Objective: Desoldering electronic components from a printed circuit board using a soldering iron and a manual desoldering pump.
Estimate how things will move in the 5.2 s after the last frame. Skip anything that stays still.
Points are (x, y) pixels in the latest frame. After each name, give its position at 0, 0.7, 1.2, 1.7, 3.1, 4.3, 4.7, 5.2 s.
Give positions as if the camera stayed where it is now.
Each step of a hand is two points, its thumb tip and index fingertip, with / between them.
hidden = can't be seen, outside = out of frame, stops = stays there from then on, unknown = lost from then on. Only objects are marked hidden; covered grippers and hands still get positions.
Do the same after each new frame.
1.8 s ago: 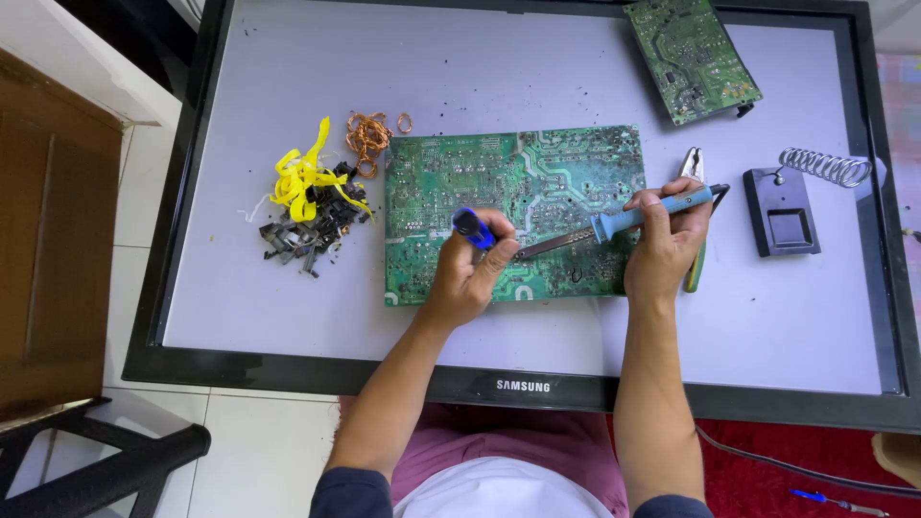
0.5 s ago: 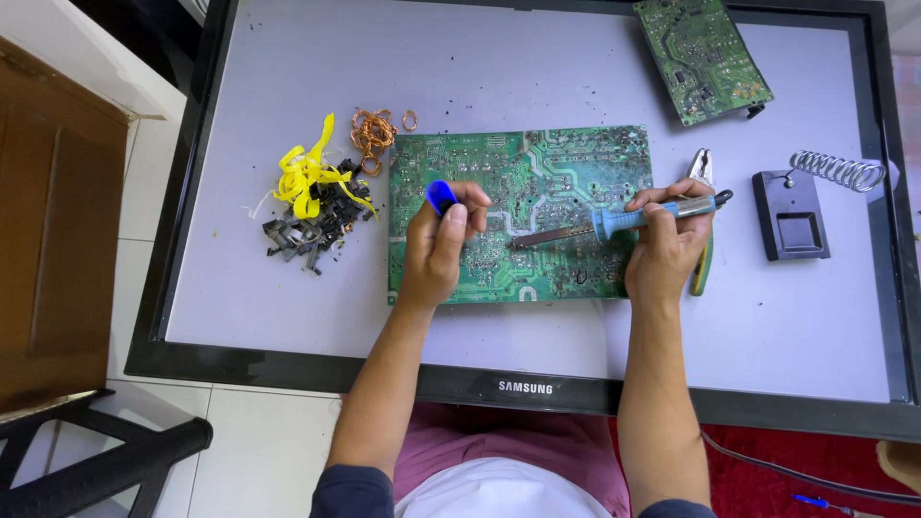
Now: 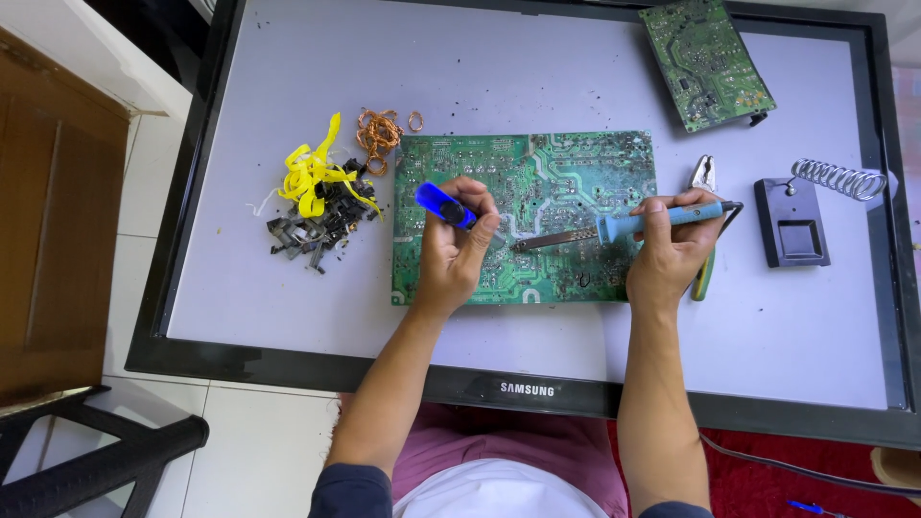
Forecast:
blue desoldering pump: (462, 217) (479, 225) (457, 214) (461, 232) (452, 209) (443, 231) (449, 229) (456, 206)
left hand: (496, 217)/(484, 193) (514, 226)/(506, 206) (491, 217)/(488, 202) (451, 223)/(489, 252) (484, 204)/(473, 181) (400, 234)/(467, 244) (442, 217)/(478, 244) (466, 206)/(491, 203)
right hand: (656, 198)/(685, 200) (678, 203)/(702, 209) (680, 199)/(697, 205) (661, 196)/(678, 201) (643, 218)/(681, 206) (663, 198)/(681, 202) (653, 198)/(670, 201) (636, 215)/(671, 209)

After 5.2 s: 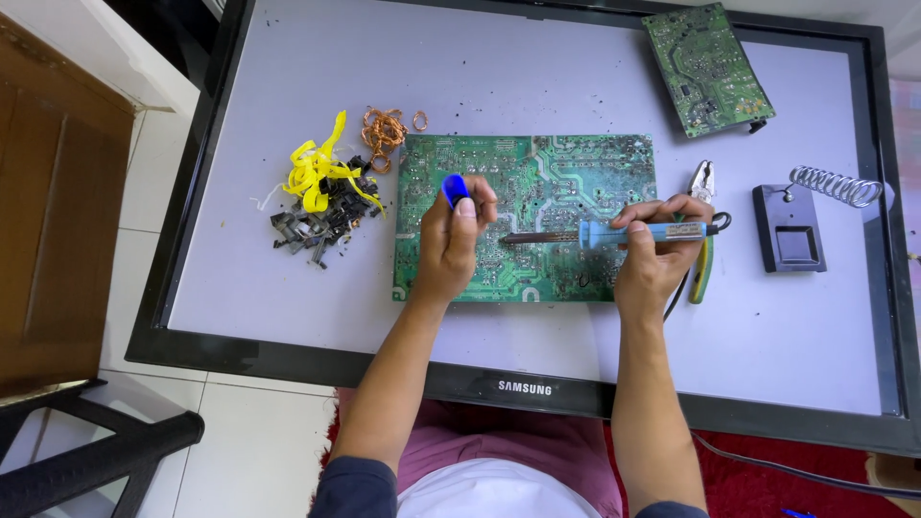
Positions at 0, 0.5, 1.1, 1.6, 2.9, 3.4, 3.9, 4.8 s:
light blue soldering iron: (600, 235) (602, 230) (609, 232) (601, 224) (555, 198) (612, 201) (612, 206) (592, 193)
blue desoldering pump: (459, 203) (456, 207) (464, 211) (434, 231) (417, 202) (453, 204) (437, 205) (453, 203)
left hand: (469, 203)/(494, 201) (489, 204)/(480, 180) (497, 209)/(496, 197) (386, 230)/(457, 251) (452, 197)/(432, 169) (487, 199)/(475, 177) (466, 200)/(470, 188) (466, 203)/(498, 198)
right hand: (636, 217)/(670, 212) (642, 208)/(670, 209) (661, 200)/(677, 203) (653, 200)/(666, 201) (556, 182)/(568, 157) (646, 160)/(658, 155) (643, 172)/(656, 163) (628, 162)/(653, 153)

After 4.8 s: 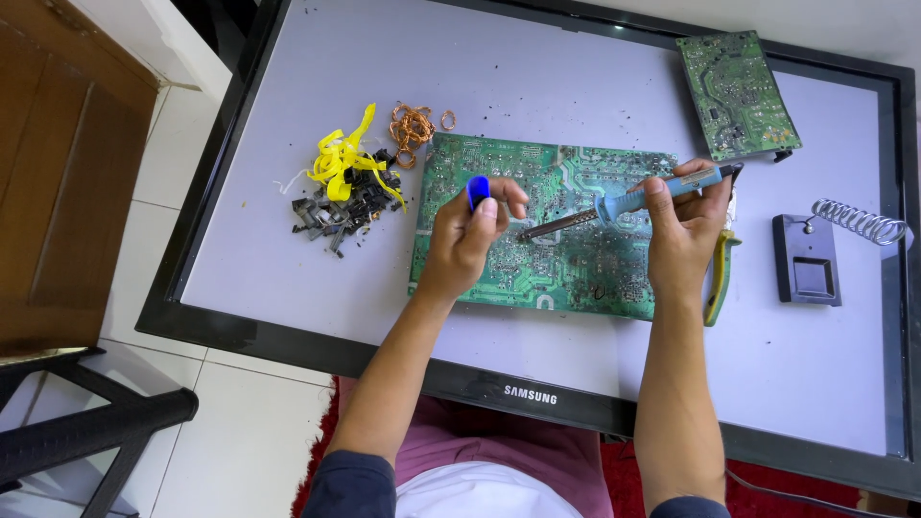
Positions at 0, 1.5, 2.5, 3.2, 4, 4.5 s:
light blue soldering iron: (617, 206) (643, 212) (600, 209) (601, 211) (612, 210) (611, 210)
blue desoldering pump: (482, 203) (490, 199) (455, 224) (479, 202) (446, 203) (477, 210)
left hand: (495, 204)/(527, 202) (520, 193)/(515, 171) (431, 210)/(479, 243) (495, 203)/(519, 191) (471, 201)/(474, 176) (510, 210)/(508, 193)
right hand: (657, 178)/(683, 172) (686, 178)/(709, 179) (641, 179)/(663, 178) (636, 186)/(663, 183) (652, 180)/(671, 178) (652, 179)/(671, 176)

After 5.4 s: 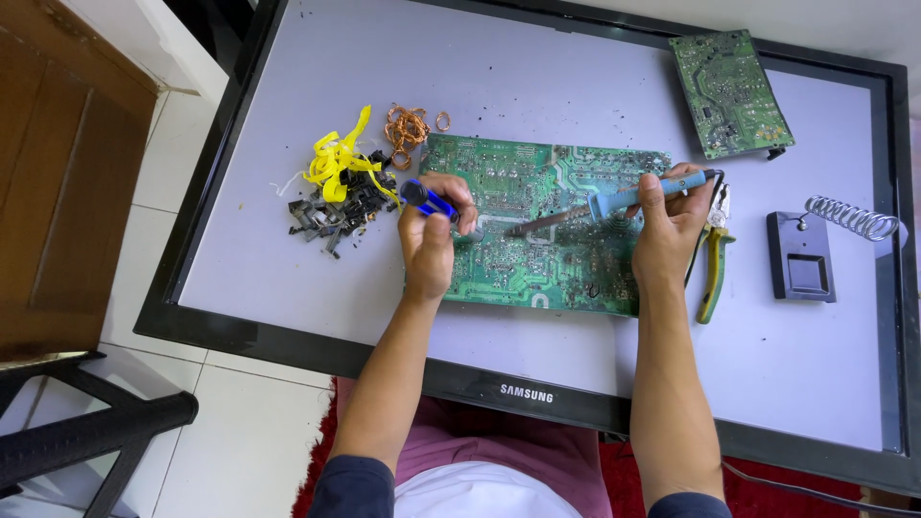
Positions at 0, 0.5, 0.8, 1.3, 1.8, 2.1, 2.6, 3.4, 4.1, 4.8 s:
light blue soldering iron: (607, 204) (600, 207) (614, 197) (591, 208) (598, 209) (598, 212) (575, 218) (582, 224) (592, 228) (584, 221)
blue desoldering pump: (439, 207) (438, 225) (453, 211) (425, 208) (423, 207) (448, 189) (415, 191) (412, 198) (445, 213) (418, 228)
left hand: (440, 211)/(465, 204) (410, 210)/(468, 239) (466, 208)/(505, 198) (392, 185)/(441, 187) (412, 188)/(462, 204) (464, 180)/(494, 162) (420, 170)/(444, 169) (448, 192)/(427, 163) (478, 210)/(475, 192) (366, 228)/(446, 251)
right hand: (652, 175)/(671, 176) (642, 176)/(660, 177) (662, 174)/(680, 177) (633, 178)/(652, 177) (639, 179)/(656, 178) (639, 180)/(654, 181) (614, 191)/(628, 192) (623, 200)/(635, 201) (634, 200)/(645, 202) (626, 200)/(640, 199)

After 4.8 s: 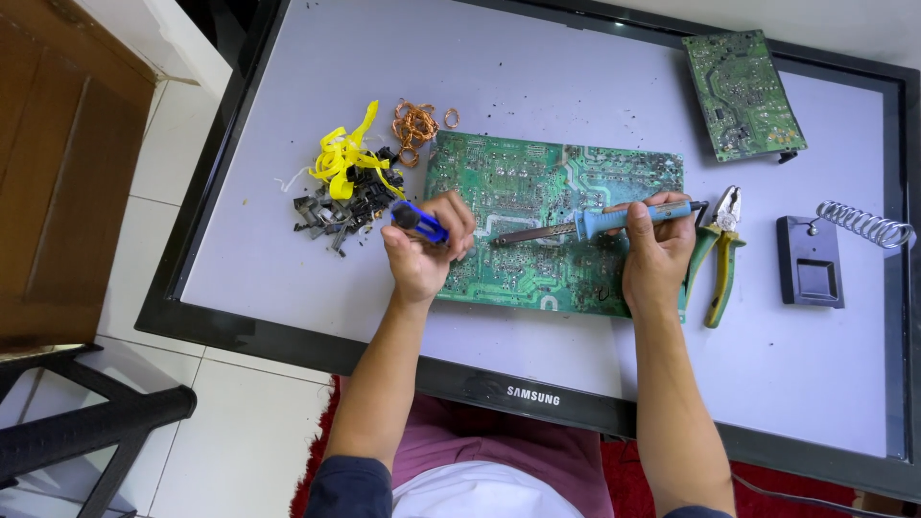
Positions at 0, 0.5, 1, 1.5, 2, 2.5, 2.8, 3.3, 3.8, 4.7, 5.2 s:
blue desoldering pump: (429, 229) (436, 220) (441, 208) (422, 201) (434, 205) (451, 210) (460, 217) (432, 239) (439, 220) (430, 214) (443, 214)
left hand: (377, 229)/(456, 252) (440, 209)/(488, 220) (458, 201)/(489, 188) (456, 187)/(431, 156) (461, 194)/(447, 167) (480, 202)/(470, 176) (490, 208)/(490, 187) (392, 241)/(464, 257) (455, 219)/(496, 220) (468, 207)/(451, 177) (481, 203)/(464, 178)
right hand: (639, 202)/(652, 202) (634, 202)/(648, 202) (628, 208)/(649, 205) (621, 218)/(654, 211) (623, 212)/(652, 210) (642, 212)/(671, 212) (647, 208)/(671, 209) (636, 206)/(650, 209) (625, 211)/(650, 214) (632, 204)/(648, 211) (642, 202)/(650, 209)

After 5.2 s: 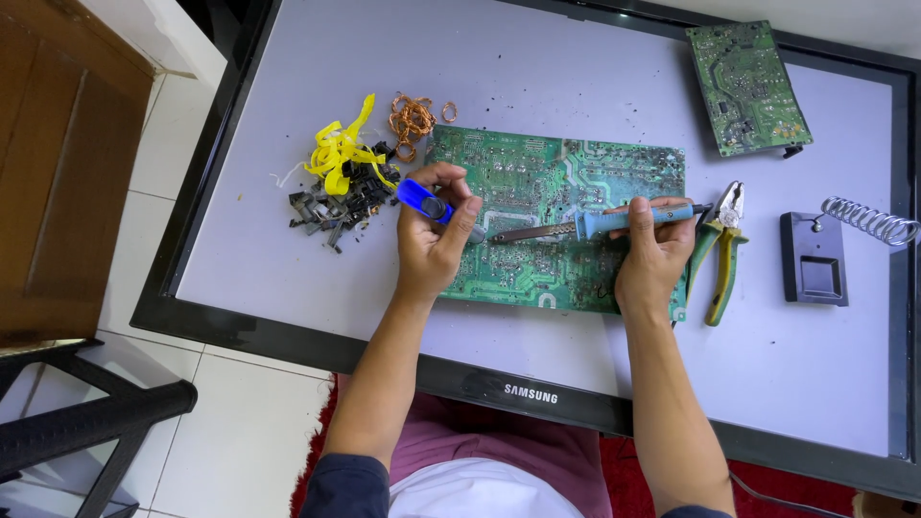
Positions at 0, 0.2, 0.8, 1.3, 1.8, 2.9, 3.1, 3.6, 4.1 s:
light blue soldering iron: (593, 223) (593, 224) (590, 224) (585, 224) (584, 224) (596, 224) (596, 224) (581, 226) (573, 224)
blue desoldering pump: (439, 211) (447, 213) (426, 220) (423, 231) (435, 210) (436, 208) (448, 214) (417, 212) (409, 226)
left hand: (478, 200)/(460, 174) (491, 206)/(464, 172) (469, 220)/(468, 196) (400, 220)/(465, 249) (459, 206)/(493, 184) (473, 200)/(454, 169) (486, 207)/(468, 174) (459, 209)/(447, 178) (370, 233)/(461, 227)
right hand: (643, 199)/(652, 206) (642, 199)/(650, 206) (640, 201)/(648, 205) (627, 201)/(640, 204) (625, 204)/(647, 206) (641, 197)/(657, 204) (640, 198)/(656, 204) (629, 204)/(641, 205) (613, 208)/(631, 207)

